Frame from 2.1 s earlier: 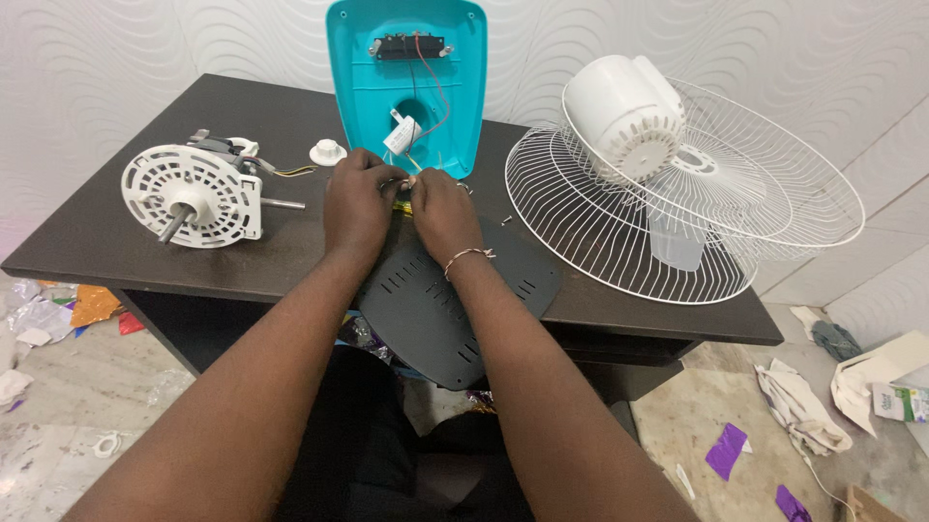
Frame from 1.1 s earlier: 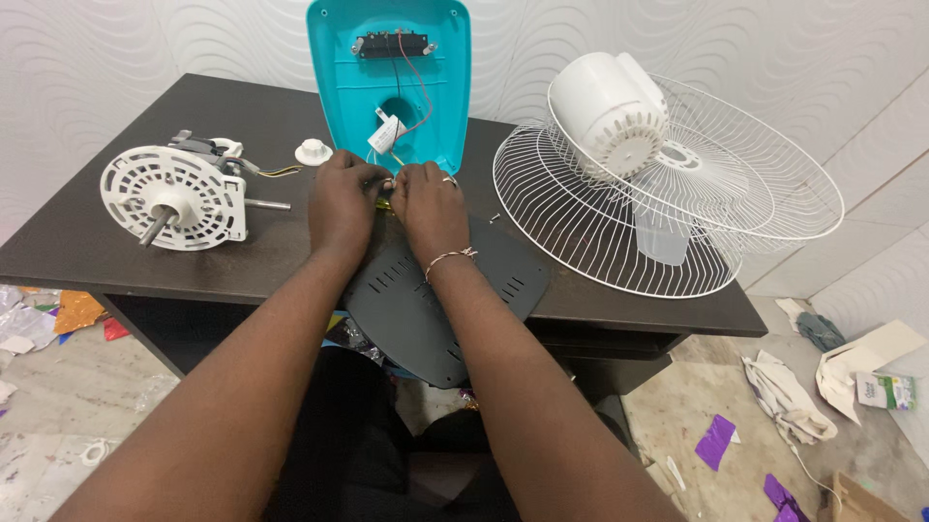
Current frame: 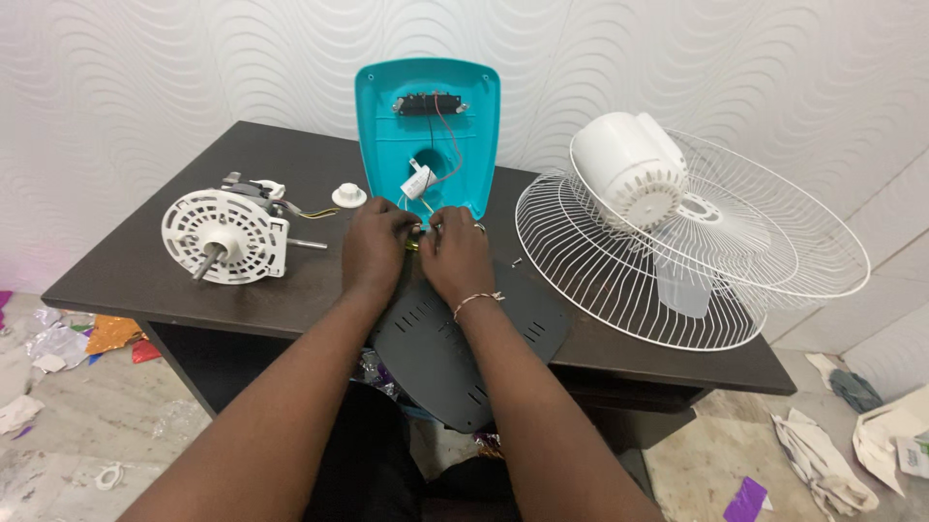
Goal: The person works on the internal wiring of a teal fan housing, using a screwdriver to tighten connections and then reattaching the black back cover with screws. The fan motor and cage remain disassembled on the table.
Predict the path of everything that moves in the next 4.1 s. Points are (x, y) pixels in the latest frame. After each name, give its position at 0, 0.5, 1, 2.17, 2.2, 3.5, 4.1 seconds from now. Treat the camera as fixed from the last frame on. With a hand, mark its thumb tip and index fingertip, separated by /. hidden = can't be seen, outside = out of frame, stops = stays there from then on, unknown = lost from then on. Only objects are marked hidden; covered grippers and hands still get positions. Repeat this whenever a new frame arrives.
left hand: (411, 228)/(417, 221) (414, 227)/(416, 221) (409, 229)/(417, 223) (413, 233)/(416, 223) (414, 235)/(417, 223) (424, 231)/(397, 207) (425, 223)/(397, 206)
right hand: (430, 231)/(435, 224) (424, 230)/(430, 223) (427, 227)/(430, 225) (426, 234)/(432, 230) (426, 234)/(433, 231) (487, 217)/(477, 208) (444, 249)/(451, 245)

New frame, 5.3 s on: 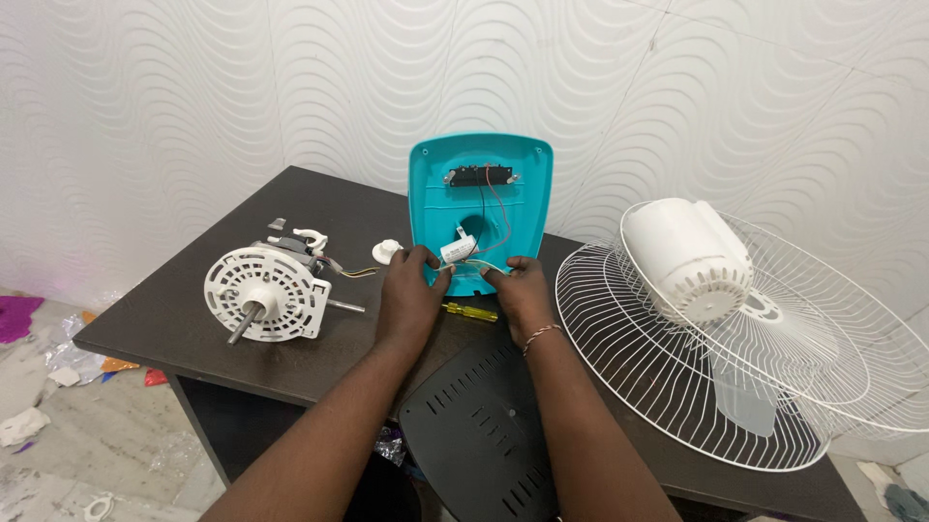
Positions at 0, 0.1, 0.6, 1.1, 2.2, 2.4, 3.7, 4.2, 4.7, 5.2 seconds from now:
black vented back cover: (498, 434) (498, 434) (498, 434) (498, 434) (498, 434) (498, 434) (507, 420) (520, 408) (535, 257) (513, 238)
right hand: (485, 271)/(508, 263) (485, 272)/(503, 262) (489, 276)/(510, 259) (523, 277)/(528, 268) (532, 301)/(527, 293) (525, 302)/(528, 294) (511, 376)/(546, 338) (545, 317)/(554, 296) (550, 200)/(550, 172) (519, 195)/(519, 171)

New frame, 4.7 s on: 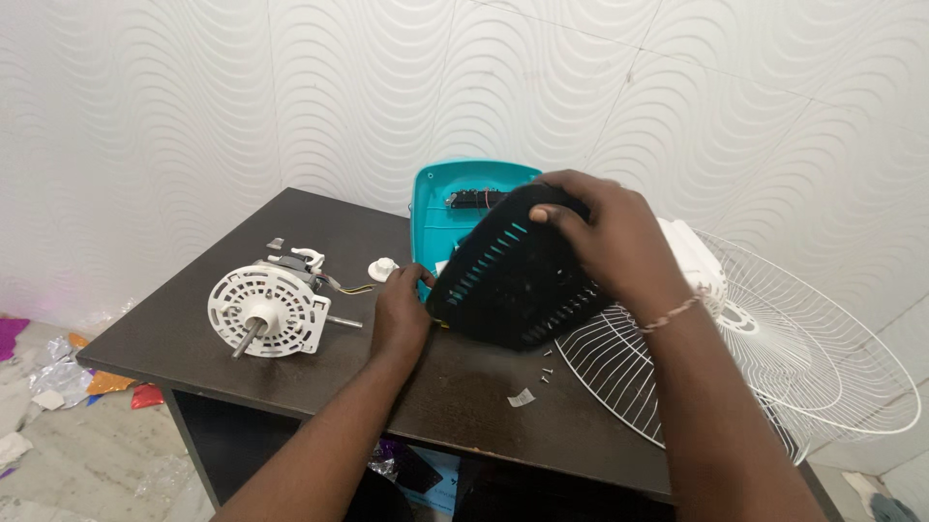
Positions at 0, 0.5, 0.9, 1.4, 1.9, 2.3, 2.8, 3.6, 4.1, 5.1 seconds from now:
teal fan base housing: (473, 233) (472, 231) (475, 230) (469, 224) (473, 226) (479, 230) (481, 201) (475, 191) (480, 198) (466, 212)
black vented back cover: (523, 268) (504, 252) (500, 242) (483, 223) (497, 236) (488, 235) (487, 213) (480, 188) (488, 195) (476, 217)
left hand: (438, 294)/(430, 283) (434, 294)/(429, 272) (452, 286)/(409, 252) (445, 279)/(411, 254) (442, 281)/(412, 262) (446, 276)/(415, 236) (442, 237)/(416, 215) (455, 230)/(423, 206) (456, 230)/(438, 216) (445, 246)/(425, 226)
right hand: (536, 215)/(536, 190) (506, 211)/(506, 188) (485, 203)/(484, 180) (476, 194)/(499, 142) (524, 230)/(576, 220) (529, 226)/(558, 202) (529, 197)/(548, 183) (521, 164)/(541, 149) (535, 180)/(554, 168) (534, 159)/(526, 150)

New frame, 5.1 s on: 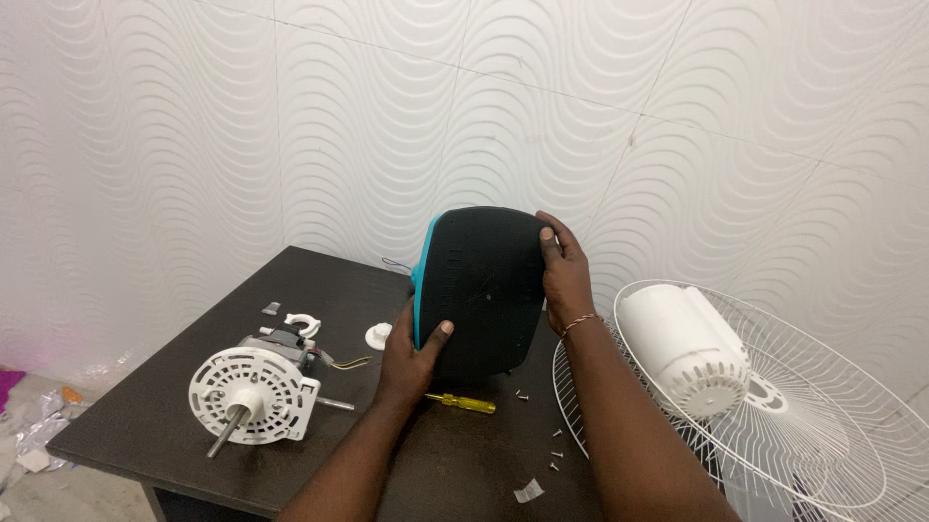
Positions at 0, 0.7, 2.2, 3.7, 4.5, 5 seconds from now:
teal fan base housing: (470, 290) (479, 293) (477, 279) (484, 303) stops
black vented back cover: (482, 291) (489, 293) (495, 280) (510, 296) stops
small silver screw: hidden hidden (518, 364) (464, 311) (475, 311) (475, 311)
left hand: (449, 323)/(429, 298) (453, 316)/(428, 287) (466, 294)/(439, 269) (490, 297)/(459, 299) (495, 296)/(465, 300) (495, 299)/(468, 292)
right hand: (543, 229)/(533, 217) (554, 242)/(574, 238) (528, 374)/(536, 369) (465, 320)/(467, 321) (475, 330)/(476, 336) (456, 423)/(462, 408)

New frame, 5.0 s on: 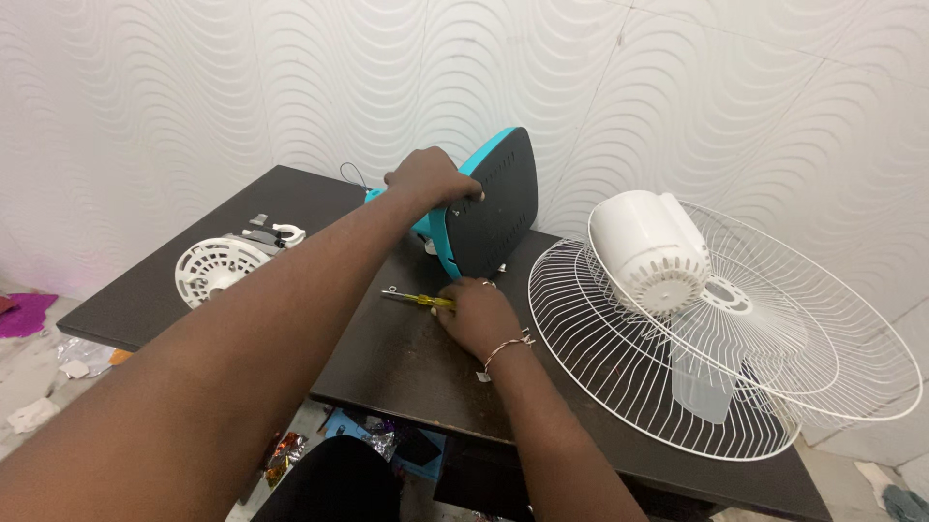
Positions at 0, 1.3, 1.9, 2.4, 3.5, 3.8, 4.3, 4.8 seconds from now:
yellow screwdriver: (427, 300) (496, 234) (498, 230) (501, 220) (495, 214) (501, 212) stops
right hand: (435, 311)/(442, 301) (503, 246)/(510, 238) (505, 235)/(510, 227) (503, 224)/(510, 215) (497, 206)/(515, 222) (499, 207)/(515, 211) (497, 216)/(511, 217) (496, 207)/(514, 214)

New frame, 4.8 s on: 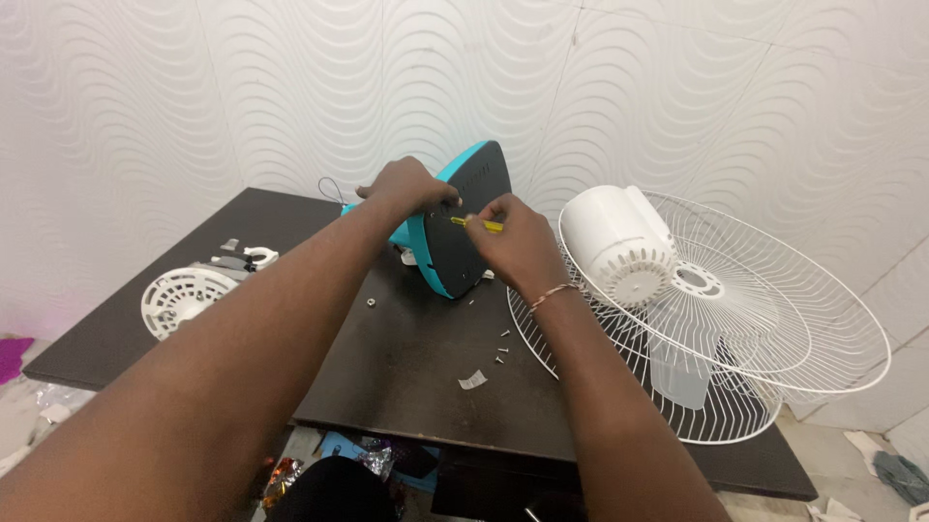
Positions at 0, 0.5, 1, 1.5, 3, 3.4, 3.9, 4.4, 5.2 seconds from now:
right hand: (469, 218)/(487, 223) (472, 212)/(490, 236) (471, 208)/(490, 236) (470, 222)/(487, 222) (469, 200)/(487, 206) (470, 212)/(486, 210) (466, 213)/(489, 208) (463, 203)/(488, 216) (465, 219)/(482, 211)

